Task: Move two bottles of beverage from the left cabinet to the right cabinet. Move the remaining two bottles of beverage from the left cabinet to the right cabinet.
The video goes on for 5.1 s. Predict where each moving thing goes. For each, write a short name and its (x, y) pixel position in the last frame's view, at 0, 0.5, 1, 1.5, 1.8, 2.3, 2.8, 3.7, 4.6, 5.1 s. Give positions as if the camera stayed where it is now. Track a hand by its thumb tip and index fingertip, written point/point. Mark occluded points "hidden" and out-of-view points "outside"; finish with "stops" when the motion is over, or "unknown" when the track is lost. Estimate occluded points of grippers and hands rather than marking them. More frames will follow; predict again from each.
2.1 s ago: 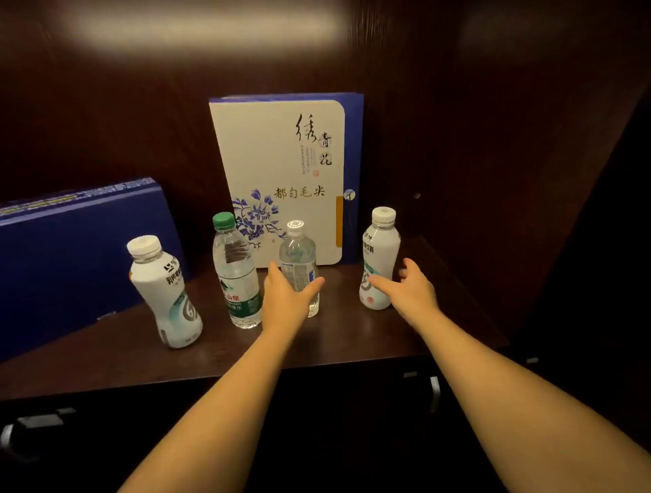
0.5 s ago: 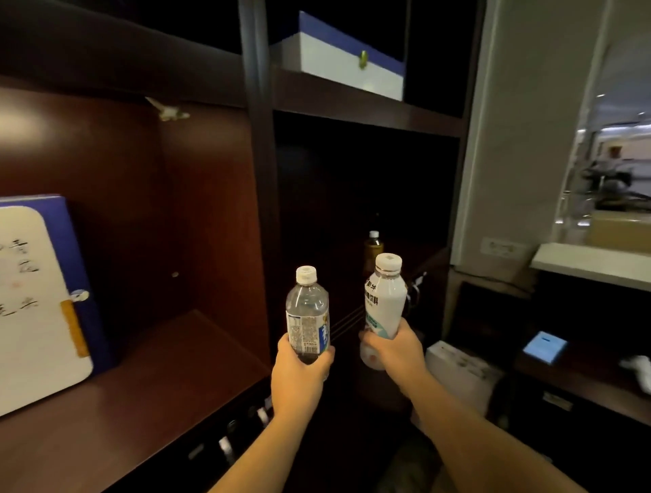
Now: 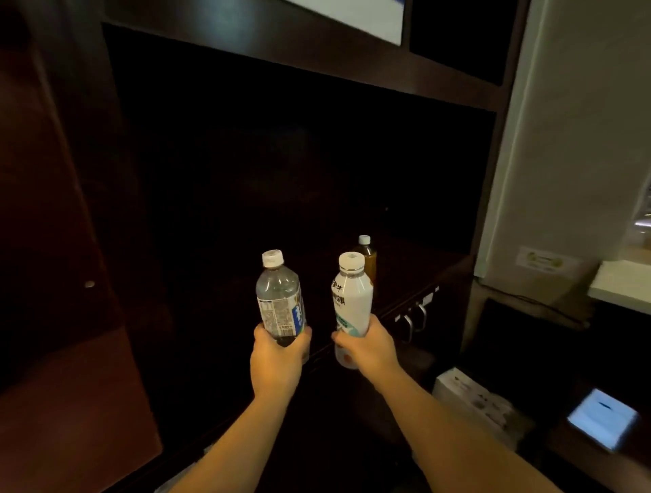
white drink bottle: (351, 308) (335, 281) stops
clear bottle with blue label: (281, 303) (300, 289) stops
green-capped water bottle: outside outside outside outside outside outside outside outside (272, 362) (285, 311)
white drink bottle: hidden hidden hidden hidden hidden hidden hidden outside (174, 402) (228, 326)
left hand: (309, 326)/(278, 322) (321, 306)/(295, 301) (323, 308)/(293, 302) (315, 316)/(277, 309) (196, 399)/(164, 375) unknown
right hand: (333, 334)/(350, 315) (323, 300)/(334, 291) (324, 302)/(331, 295) (330, 304)/(344, 290) (241, 360)/(272, 336) outside outside outside (239, 381)/(276, 347) (265, 325)/(282, 302)

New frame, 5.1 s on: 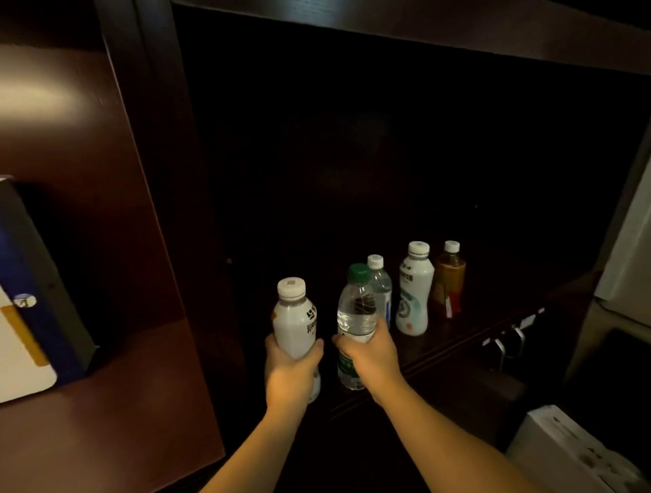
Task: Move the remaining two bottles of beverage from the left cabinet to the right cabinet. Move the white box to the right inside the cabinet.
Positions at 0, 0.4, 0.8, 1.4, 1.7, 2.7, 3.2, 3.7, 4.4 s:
green-capped water bottle: (356, 325) (329, 311) (329, 310) (317, 325) stops
white drink bottle: (295, 335) (281, 327) (282, 327) (237, 372) stops
white box with blue flowers: (31, 305) (31, 305) (31, 305) (31, 305) (31, 305) outside outside outside outside
left hand: (321, 340)/(287, 330) (304, 334)/(274, 324) (309, 336)/(271, 325) (235, 445)/(208, 409) outside outside outside outside outside
right hand: (334, 340)/(353, 314) (311, 328)/(329, 306) (309, 329)/(333, 302) (303, 380)/(336, 361) (77, 447)/(145, 408) (16, 361)/(61, 326) (14, 374)/(50, 343) outside/(66, 404) (20, 468)/(76, 414)

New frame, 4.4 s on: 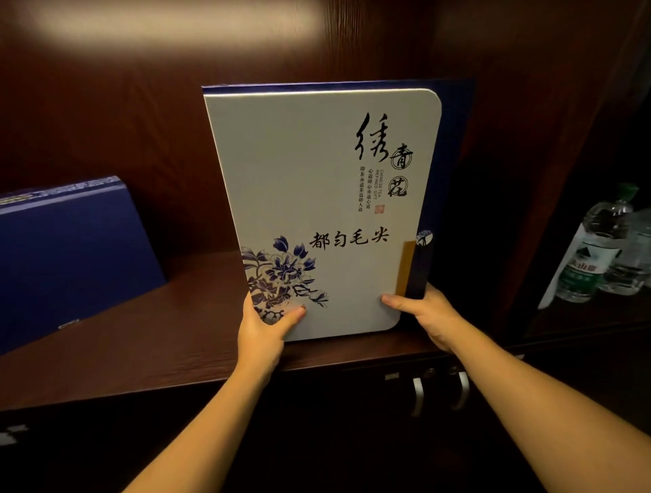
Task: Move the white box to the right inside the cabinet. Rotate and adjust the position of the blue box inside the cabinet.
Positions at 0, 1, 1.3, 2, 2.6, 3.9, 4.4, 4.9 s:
blue box with patterned stripe: (71, 259) (71, 259) (71, 259) (77, 277) (105, 284) (77, 298) (115, 300) (129, 292)
left hand: (304, 308)/(267, 285) (80, 309)/(55, 280) outside outside outside outside outside/(31, 252) outside/(22, 241)
right hand: (381, 299)/(388, 277) (294, 302)/(344, 283) (99, 311)/(167, 287) (111, 260)/(147, 243) (116, 253)/(159, 243) (31, 265)/(42, 266) unknown

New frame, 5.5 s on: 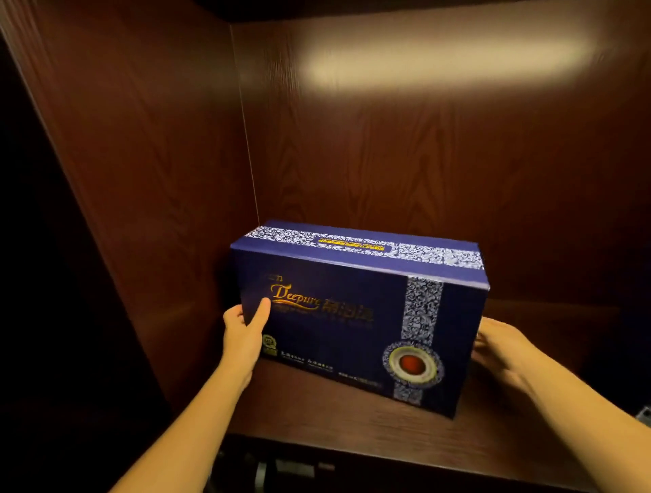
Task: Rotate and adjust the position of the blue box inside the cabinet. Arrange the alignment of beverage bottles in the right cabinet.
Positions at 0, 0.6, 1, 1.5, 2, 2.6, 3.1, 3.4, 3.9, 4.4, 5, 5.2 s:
blue box with patterned stripe: (358, 315) (339, 312) (353, 312) (355, 315) (349, 309) (349, 309) hidden hidden hidden hidden hidden hidden
left hand: (266, 301)/(250, 304) (282, 362)/(265, 341) (295, 375)/(265, 354) (298, 380)/(266, 359) (319, 395)/(266, 379) outside outside outside outside outside outside outside
right hand: (455, 316)/(450, 319) (462, 363)/(460, 339) (490, 379)/(488, 352) (501, 388)/(503, 366) (536, 410)/(546, 384) outside outside outside outside outside outside outside

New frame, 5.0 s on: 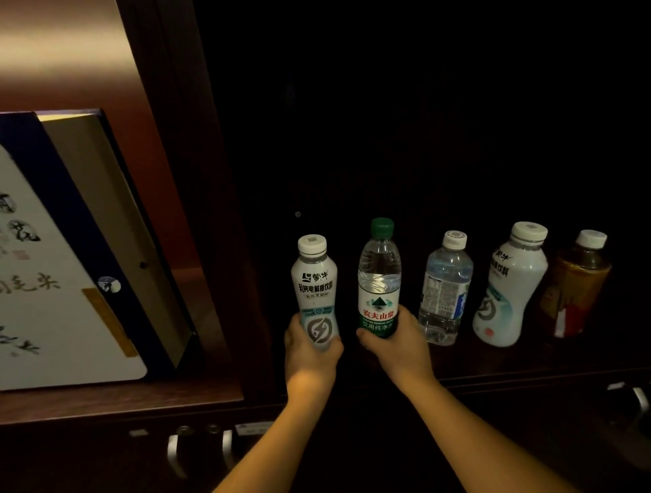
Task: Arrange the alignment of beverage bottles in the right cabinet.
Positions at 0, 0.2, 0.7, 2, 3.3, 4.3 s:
left hand: (338, 338)/(302, 312) (338, 338)/(302, 310) (465, 355)/(411, 315) (448, 332)/(426, 296) (447, 332)/(427, 295) (453, 369)/(412, 330)
right hand: (357, 332)/(380, 309) (358, 332)/(380, 308) (478, 333)/(502, 328) (479, 325)/(499, 299) (544, 316)/(563, 296) (569, 331)/(598, 311)

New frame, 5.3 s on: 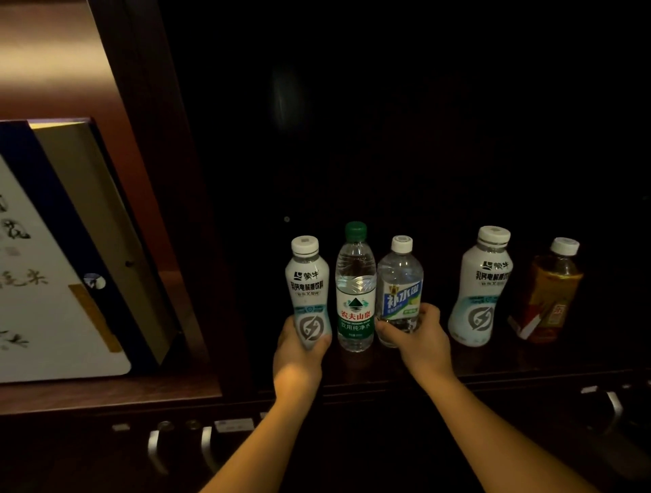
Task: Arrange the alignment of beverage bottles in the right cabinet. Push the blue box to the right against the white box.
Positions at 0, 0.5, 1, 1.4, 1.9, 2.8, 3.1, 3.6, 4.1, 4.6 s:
white drink bottle: (481, 287) (481, 287) (477, 286) (433, 287) (435, 288) (435, 288) (435, 288) (435, 288) (435, 288) hidden
amber tea bottle: (549, 292) (549, 292) (549, 292) (549, 292) (549, 292) (481, 293) (479, 292) (468, 293) (326, 332) hidden
left hand: (326, 334)/(306, 319) (335, 334)/(306, 314) (331, 338)/(307, 321) (331, 338)/(307, 322) (332, 337)/(308, 321) (332, 338)/(307, 320) (332, 337)/(307, 320) (307, 358)/(272, 335) outside/(19, 340) outside
right hand: (379, 325)/(411, 308) (375, 328)/(411, 306) (459, 328)/(473, 309) (419, 332)/(431, 309) (523, 318)/(551, 308) (456, 335)/(477, 312) (451, 334)/(474, 310) (443, 324)/(467, 320) (184, 338)/(233, 333) outside

